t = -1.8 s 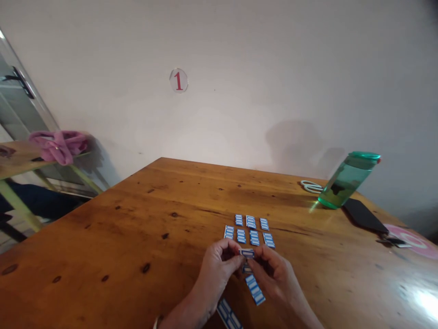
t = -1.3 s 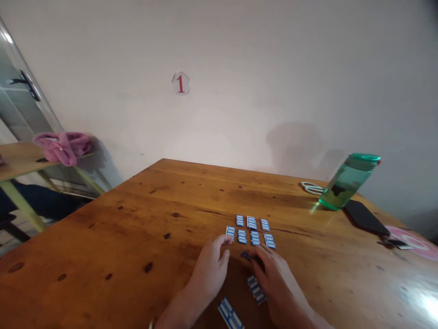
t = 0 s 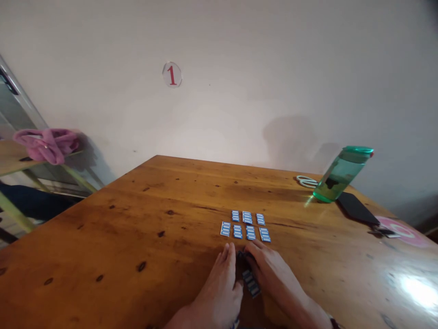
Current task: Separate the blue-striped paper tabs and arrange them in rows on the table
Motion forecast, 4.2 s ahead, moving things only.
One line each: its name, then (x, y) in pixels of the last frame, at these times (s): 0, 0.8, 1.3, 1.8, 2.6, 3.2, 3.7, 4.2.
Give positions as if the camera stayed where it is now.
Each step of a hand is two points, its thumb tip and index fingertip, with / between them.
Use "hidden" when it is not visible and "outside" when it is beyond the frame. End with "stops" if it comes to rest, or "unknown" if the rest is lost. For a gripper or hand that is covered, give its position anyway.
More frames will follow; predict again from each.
stack of blue-striped paper tabs: (241, 258) (243, 250) (244, 255) (253, 245) (241, 249) (233, 251) stops
left hand: (238, 287)/(234, 247) (245, 252)/(240, 254) (240, 253)/(240, 257) (237, 249)/(240, 249) (225, 240)/(229, 246) (222, 244)/(227, 248) (225, 247)/(230, 250) (228, 250)/(234, 250)
right hand: (252, 257)/(244, 262) (242, 249)/(240, 256) (247, 251)/(249, 260) (256, 242)/(259, 250) (243, 246)/(248, 254) (238, 248)/(239, 256) (240, 247)/(236, 253) (237, 247)/(237, 252)

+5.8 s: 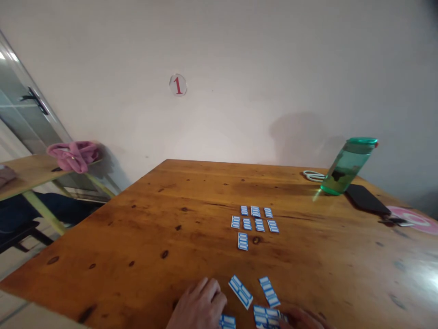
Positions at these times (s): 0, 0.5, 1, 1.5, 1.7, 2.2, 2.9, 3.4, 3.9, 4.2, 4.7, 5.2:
blue-striped paper strip: (240, 292) (240, 292) (240, 292) (240, 292) (235, 288) (238, 284) (244, 232) (251, 229) (252, 229) (254, 228) (251, 231) (250, 233)
blue-striped paper strip: (228, 323) (226, 276) (224, 237) (230, 225) (231, 226) (230, 227) (232, 229) (238, 233) (239, 234) (243, 241) (244, 231) (244, 233)

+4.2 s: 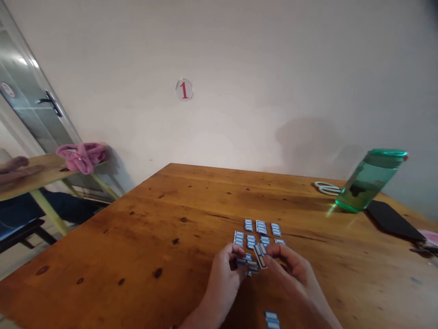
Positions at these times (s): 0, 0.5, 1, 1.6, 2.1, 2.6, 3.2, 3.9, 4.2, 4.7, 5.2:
blue-striped paper strip: (272, 322) (272, 322) (272, 322) (272, 322) (272, 322) (272, 322) (272, 322) (275, 299) (274, 280) (266, 271) (261, 271)
blue-striped paper strip: (261, 255) (257, 256) (256, 260) (255, 261) (255, 262) (254, 261) (244, 254) (247, 256) (253, 261) (253, 263) hidden
blue-striped paper strip: (247, 264) (249, 254) (248, 255) hidden hidden hidden hidden hidden hidden hidden hidden
left hand: (254, 266)/(250, 260) (261, 263)/(261, 256) (258, 261)/(258, 265) (256, 260)/(258, 269) (257, 260)/(260, 267) (261, 263)/(260, 268) (248, 253)/(242, 260) (253, 257)/(250, 259) (258, 262)/(258, 264) (262, 264)/(263, 266) (265, 269)/(263, 274)
right hand: (263, 255)/(262, 262) (258, 255)/(263, 262) (257, 257)/(263, 266) (257, 259)/(264, 268) (256, 261)/(263, 269) (255, 261)/(264, 270) outside/(274, 319) (271, 286)/(276, 294) (270, 266)/(271, 265) (268, 262)/(267, 260) (267, 263)/(265, 262)

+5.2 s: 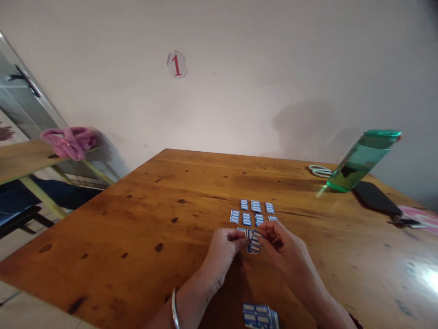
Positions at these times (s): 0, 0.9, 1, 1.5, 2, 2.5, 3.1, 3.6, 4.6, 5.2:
blue-striped paper strip: (254, 242) (253, 245) (254, 243) (241, 234) (241, 235) (240, 234) hidden hidden hidden hidden
blue-striped paper strip: (257, 315) (257, 315) (257, 315) (257, 315) (252, 317) (248, 256) (248, 238) stops
left hand: (258, 239)/(256, 244) (259, 240)/(256, 246) (259, 240)/(256, 246) (242, 228)/(244, 232) (243, 228)/(242, 234) (243, 228)/(243, 236) (244, 233)/(248, 238) (250, 234)/(250, 238) (249, 234)/(244, 238) (250, 235)/(248, 239)
right hand: (260, 235)/(258, 234) (259, 237)/(258, 235) (259, 237)/(257, 235) (273, 307)/(263, 305) (270, 309)/(253, 302) (249, 251)/(252, 272) (253, 237)/(260, 246) (250, 236)/(254, 240) (253, 235)/(257, 241) (253, 233)/(253, 240)

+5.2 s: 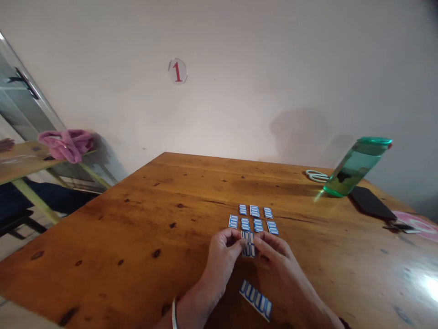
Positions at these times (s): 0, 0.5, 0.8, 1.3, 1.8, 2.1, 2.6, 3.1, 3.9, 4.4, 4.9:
blue-striped paper strip: (248, 243) (259, 240) (273, 231) (278, 229) (277, 233) (275, 245) (268, 241) (270, 239) (258, 245) (255, 247) (255, 248)
blue-striped paper strip: (256, 300) (256, 300) (256, 300) (260, 307) (262, 301) (250, 249) (247, 228) (247, 235) (254, 251) hidden hidden
left hand: (250, 241)/(248, 246) (255, 250)/(254, 249) (253, 278)/(262, 278) (247, 297)/(259, 292) (252, 299)/(260, 292) (247, 253)/(256, 250) (250, 234)/(253, 230) (248, 230)/(252, 234) (258, 242)/(267, 244) (260, 246)/(262, 248) (256, 248)/(256, 239)
right hand: (253, 239)/(253, 246) (260, 235)/(263, 241) (275, 226)/(277, 232) (277, 226)/(279, 232) (275, 229)/(278, 236) (273, 237)/(273, 240) (267, 235)/(266, 235) (271, 235)/(272, 238) (258, 240)/(262, 250) (255, 242)/(260, 248) (255, 242)/(260, 248)

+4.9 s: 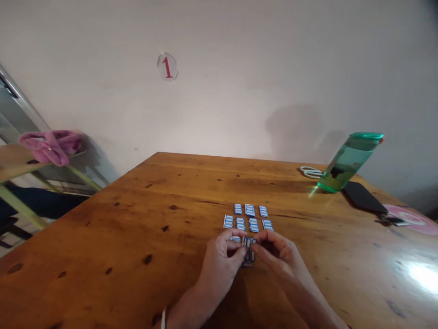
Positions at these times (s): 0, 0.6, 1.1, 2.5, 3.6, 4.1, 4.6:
blue-striped paper strip: (249, 250) (250, 317) hidden hidden hidden hidden hidden
pile of blue-striped paper tabs: hidden hidden hidden (210, 252) (170, 268) (164, 263) (182, 278)
left hand: (251, 249)/(250, 240) (223, 225)/(226, 221) (223, 226)/(227, 223) (177, 275)/(181, 243) (209, 273)/(203, 232) (253, 283)/(242, 234) (189, 280)/(190, 242)
right hand: (249, 244)/(254, 249) (253, 306)/(241, 307) (247, 250)/(247, 261) (240, 232)/(232, 216) (273, 224)/(265, 226) stops

